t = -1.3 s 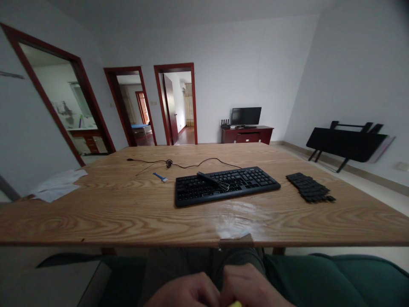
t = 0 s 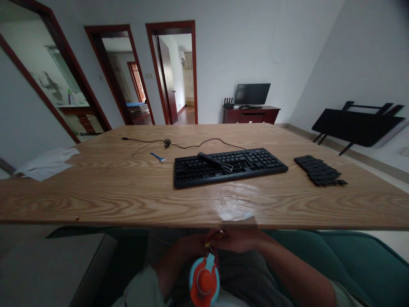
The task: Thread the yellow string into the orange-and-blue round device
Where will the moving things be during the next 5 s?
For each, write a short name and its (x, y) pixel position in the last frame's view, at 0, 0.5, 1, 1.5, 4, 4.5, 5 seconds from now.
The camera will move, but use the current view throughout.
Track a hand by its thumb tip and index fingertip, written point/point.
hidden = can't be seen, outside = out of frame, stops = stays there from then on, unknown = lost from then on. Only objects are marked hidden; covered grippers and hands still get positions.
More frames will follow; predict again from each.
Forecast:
yellow string: (208, 246) (212, 249) (209, 249) (210, 253) (240, 271) (225, 255) (212, 242)
left hand: (217, 257)/(215, 262) (213, 263)/(216, 265) (213, 264)/(217, 267) (215, 267)/(216, 269) (209, 266)/(213, 263) (208, 267)/(210, 263) (208, 256)/(209, 258)
right hand: (209, 243)/(204, 246) (216, 252)/(210, 252) (212, 249)/(206, 250) (213, 252)/(209, 253) (228, 250)/(227, 246) (224, 251)/(222, 246) (216, 241)/(212, 248)

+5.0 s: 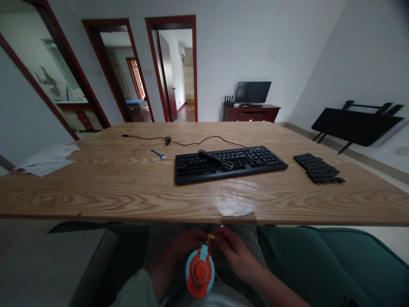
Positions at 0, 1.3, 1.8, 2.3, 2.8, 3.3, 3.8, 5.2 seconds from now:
orange-and-blue round device: (200, 271) (201, 275) (204, 276) (203, 278) (204, 278) (206, 275) (207, 290) (203, 273)
yellow string: (212, 237) (209, 244) (213, 246) (218, 249) (219, 249) (218, 249) hidden hidden
left hand: (208, 251)/(209, 252) (208, 255)/(210, 251) (210, 256)/(212, 253) (211, 258)/(212, 256) (211, 257)/(212, 254) (211, 257)/(215, 253) (217, 271)/(216, 272) (204, 246)/(203, 246)
right hand: (216, 236)/(212, 243) (215, 248)/(205, 245) (214, 253)/(207, 248) (216, 254)/(207, 252) (217, 256)/(209, 250) (216, 256)/(211, 252) (225, 281)/(218, 276) (216, 258)/(212, 254)

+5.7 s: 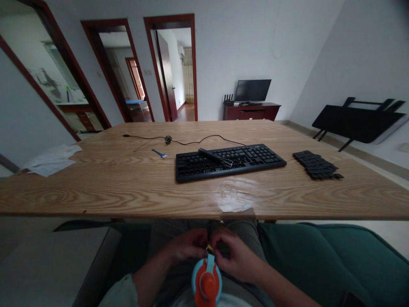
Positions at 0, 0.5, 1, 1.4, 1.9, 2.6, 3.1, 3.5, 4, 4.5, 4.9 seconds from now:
orange-and-blue round device: (207, 282) (206, 284) (205, 281) (205, 278) (203, 276) (212, 273) (208, 274) (210, 256) (211, 276) (211, 282) (209, 287)
yellow string: (210, 248) (211, 250) (217, 252) (217, 252) (214, 248) (211, 243) (224, 254) (217, 250) (208, 246) (208, 250) (231, 270)
left hand: (208, 258)/(200, 246) (204, 256)/(201, 249) (207, 250)/(205, 253) (205, 246)/(203, 249) (205, 242)/(202, 247) (207, 240)/(205, 246) (205, 240)/(204, 246) (205, 230)/(202, 237) (206, 240)/(205, 246) (206, 246)/(205, 251) (206, 249)/(207, 252)
right hand: (218, 256)/(212, 250) (215, 260)/(207, 250) (213, 259)/(207, 256) (212, 258)/(206, 250) (214, 267)/(201, 249) (223, 263)/(211, 248) (215, 257)/(206, 253) (214, 247)/(204, 240) (209, 246)/(208, 245) (209, 255)/(209, 259) (206, 255)/(209, 259)

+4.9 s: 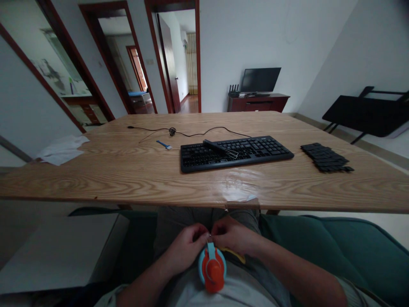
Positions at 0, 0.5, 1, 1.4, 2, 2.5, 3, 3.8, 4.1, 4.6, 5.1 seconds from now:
orange-and-blue round device: (212, 268) (215, 263) (215, 262) (214, 266) (215, 266) (217, 275) (217, 278) (215, 275) (213, 265) (216, 267) (216, 267)
yellow string: (234, 254) (212, 236) (212, 234) (211, 239) (212, 239) (214, 246) (213, 250) (210, 249) (209, 240) (231, 255) (233, 258)
left hand: (210, 235)/(210, 238) (210, 236)/(208, 237) (210, 234)/(209, 237) (208, 235)/(208, 239) (208, 237)/(207, 240) (208, 246)/(210, 251) (207, 247)/(209, 252) (206, 244)/(208, 249) (204, 235)/(206, 239) (208, 235)/(208, 240) (209, 236)/(209, 241)
right hand: (209, 240)/(212, 244) (215, 239)/(213, 240) (214, 236)/(211, 237) (213, 240)/(211, 244) (215, 240)/(210, 241) (215, 246)/(215, 250) (212, 247)/(215, 252) (213, 248)/(215, 257) (208, 236)/(208, 242) (214, 237)/(212, 239) (217, 242)/(212, 236)

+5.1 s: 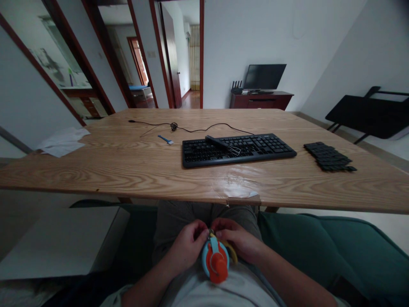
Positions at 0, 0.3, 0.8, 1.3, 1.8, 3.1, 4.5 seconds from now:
yellow string: (232, 252) (228, 253) (234, 252) (231, 251) (204, 239) (210, 240) (208, 238)
left hand: (209, 230)/(209, 235) (209, 231)/(209, 235) (208, 227)/(209, 231) (206, 232)/(205, 231) (202, 239)/(202, 238) (205, 240)/(205, 231) (208, 236)/(208, 240)
right hand: (217, 237)/(212, 231) (215, 239)/(215, 234) (213, 233)/(211, 234) (206, 228)/(203, 231) (202, 234)/(198, 239) (214, 239)/(207, 238) (209, 236)/(209, 239)

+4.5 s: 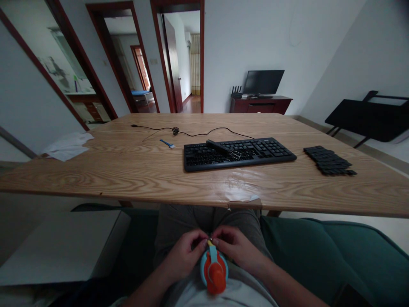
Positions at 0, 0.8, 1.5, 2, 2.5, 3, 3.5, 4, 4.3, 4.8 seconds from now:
orange-and-blue round device: (214, 270) (213, 275) (216, 275) (217, 277) (214, 274) (213, 272) (214, 278) (213, 278) (213, 282) (210, 278)
yellow string: (210, 243) (227, 260) (213, 247) (228, 260) (220, 252) (212, 245) (211, 252) (208, 254) (209, 256) (206, 250)
left hand: (209, 241)/(210, 245) (212, 244)/(210, 245) (212, 246)/(212, 250) (212, 247)/(212, 253) (209, 243)/(210, 251) (207, 243)/(210, 250) (207, 248)/(211, 255) (204, 250)/(208, 257) (203, 250)/(207, 258) (201, 249)/(203, 251)
right hand: (211, 241)/(210, 243) (210, 248)/(214, 249) (214, 247)/(216, 251) (213, 246)/(219, 251) (218, 248)/(221, 257) (211, 245)/(213, 253) (210, 252)/(217, 258) (212, 252)/(215, 262) (213, 253)/(216, 264) (204, 250)/(204, 258)

